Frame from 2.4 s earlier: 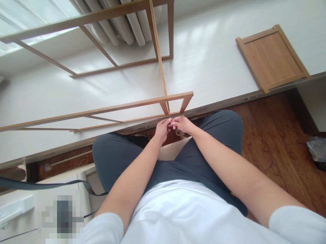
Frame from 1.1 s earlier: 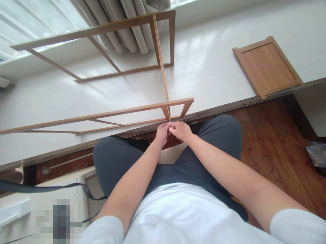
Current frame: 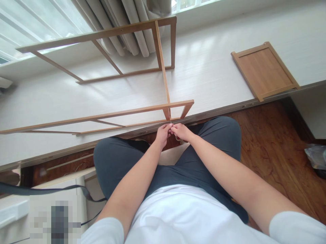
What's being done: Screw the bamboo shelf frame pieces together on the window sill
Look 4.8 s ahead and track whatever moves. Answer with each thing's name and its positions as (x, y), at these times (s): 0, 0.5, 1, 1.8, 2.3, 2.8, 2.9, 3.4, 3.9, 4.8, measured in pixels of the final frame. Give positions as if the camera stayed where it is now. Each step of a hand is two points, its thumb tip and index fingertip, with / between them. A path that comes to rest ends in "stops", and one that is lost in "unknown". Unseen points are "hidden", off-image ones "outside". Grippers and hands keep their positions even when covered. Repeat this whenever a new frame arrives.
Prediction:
left hand: (174, 125)/(173, 126) (173, 125)/(173, 126) (173, 125)/(172, 126) (173, 124)/(172, 125) (172, 124)/(172, 125) (172, 124)/(172, 124) (172, 124)/(172, 124) (172, 124)/(172, 125) (172, 125)/(172, 127) (169, 131)/(170, 134)
right hand: (172, 129)/(173, 134) (172, 130)/(173, 135) (171, 129)/(175, 134) (171, 130)/(174, 134) (170, 130)/(171, 131) (170, 129)/(171, 130) (170, 129)/(171, 131) (170, 130)/(172, 132) (169, 130)/(171, 131) (166, 128)/(165, 130)

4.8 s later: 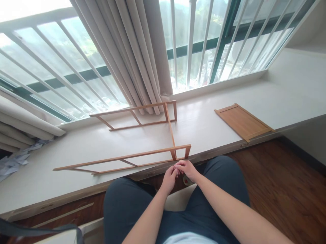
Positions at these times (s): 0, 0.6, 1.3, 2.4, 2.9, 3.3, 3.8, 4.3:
bamboo shelf frame: (171, 132) (171, 132) (165, 140) (161, 142) (151, 145) (155, 139) (151, 142) (151, 142)
small metal hex key: (177, 166) (185, 169) hidden hidden hidden hidden hidden hidden
left hand: (178, 169)/(180, 172) (131, 165)/(134, 163) (97, 154)/(100, 157) (77, 98)/(92, 112) (79, 114)/(95, 128) unknown
right hand: (176, 166)/(175, 168) (182, 163)/(183, 166) (185, 138)/(184, 140) (170, 159)/(171, 167) (188, 130)/(189, 130) (185, 115)/(185, 113) (178, 122)/(179, 122) (177, 124)/(179, 121)

